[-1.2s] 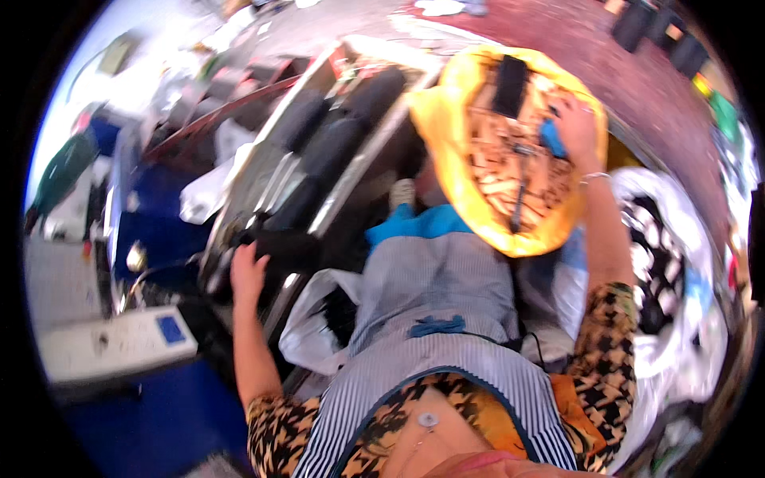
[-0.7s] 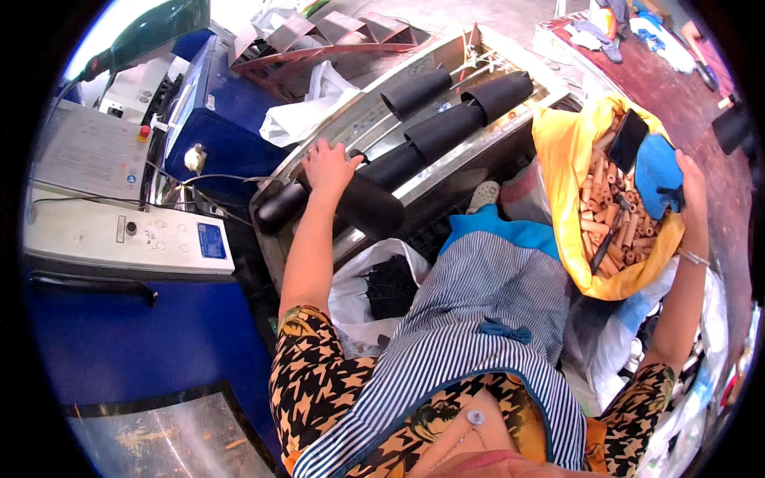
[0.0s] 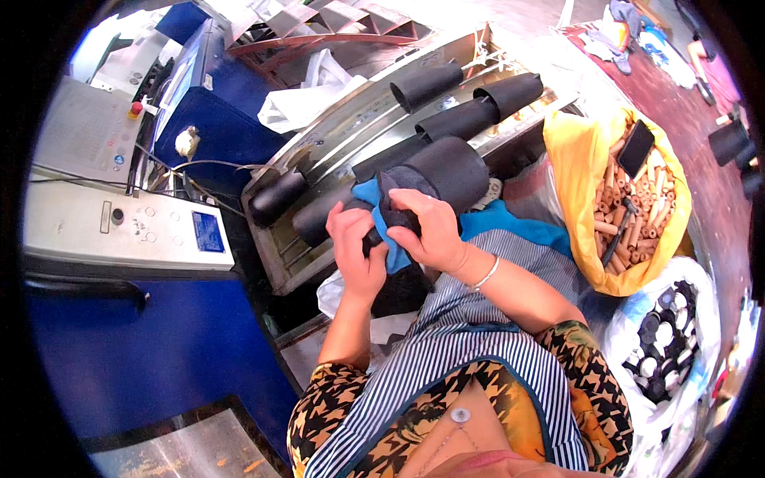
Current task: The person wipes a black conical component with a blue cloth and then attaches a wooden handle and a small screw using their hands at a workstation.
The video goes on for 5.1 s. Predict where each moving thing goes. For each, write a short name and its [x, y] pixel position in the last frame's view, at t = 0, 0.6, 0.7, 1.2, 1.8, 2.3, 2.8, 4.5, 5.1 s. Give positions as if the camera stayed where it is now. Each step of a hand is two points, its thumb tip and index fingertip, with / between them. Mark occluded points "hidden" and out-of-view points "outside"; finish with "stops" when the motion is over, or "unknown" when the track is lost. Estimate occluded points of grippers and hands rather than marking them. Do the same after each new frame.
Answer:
black conical jug body: [430, 182] [394, 178] [401, 178] [414, 157] [482, 246] [541, 253] [526, 264] [533, 265] [467, 173]
blue cloth: [380, 217] [443, 125] [455, 121] [417, 235] [522, 200] [636, 237] [651, 234] stops
wooden handle: hidden hidden hidden hidden hidden hidden hidden [506, 239] [426, 212]
left hand: [385, 236]/[373, 216] [440, 264]/[416, 246] [440, 258]/[418, 241] [332, 214]/[335, 197] [396, 217]/[403, 198] [484, 246]/[487, 231] [469, 222]/[482, 233] [489, 249]/[488, 235] [442, 222]/[449, 218]
right hand: [386, 241]/[389, 202] [453, 102]/[461, 103] [471, 100]/[469, 110] [432, 205]/[407, 203] [521, 217]/[511, 208] [647, 231]/[653, 221] [600, 239]/[604, 226] [628, 375]/[631, 367] [617, 311]/[622, 302]

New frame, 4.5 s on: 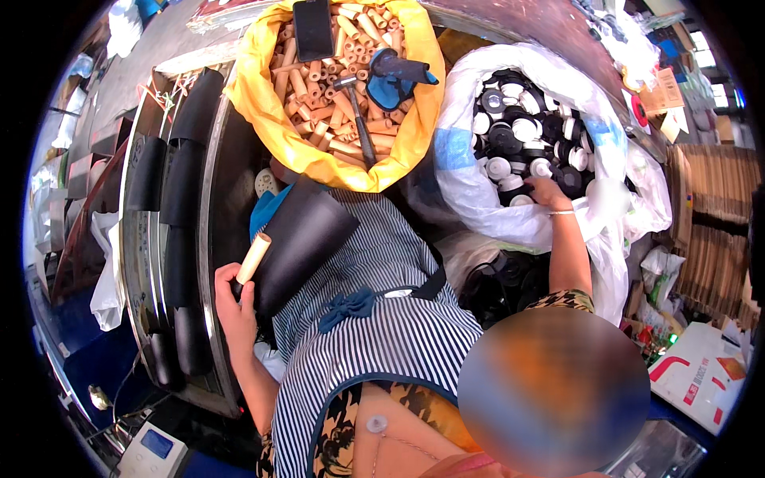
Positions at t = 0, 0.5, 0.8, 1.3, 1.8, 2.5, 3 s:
black conical jug body: [299, 243] [183, 252] [197, 261] [192, 268] [185, 272] [187, 250] [298, 248]
wooden handle: [253, 257] [196, 308] [213, 314] [213, 315] [213, 316] [214, 308] [247, 269]
black and white lid: hidden [346, 206] [248, 284] [222, 276] [209, 275] [261, 231] hidden
left hand: [248, 282]/[238, 273] [209, 303]/[212, 290] [227, 315]/[234, 305] [219, 306]/[228, 295] [219, 305]/[227, 288] [234, 291]/[228, 271] [240, 292]/[228, 274]
right hand: [528, 186]/[525, 176] [393, 205]/[387, 193] [262, 261]/[260, 245] [270, 274]/[194, 272] [238, 262]/[191, 269] [251, 217]/[267, 204] [466, 228]/[467, 227]

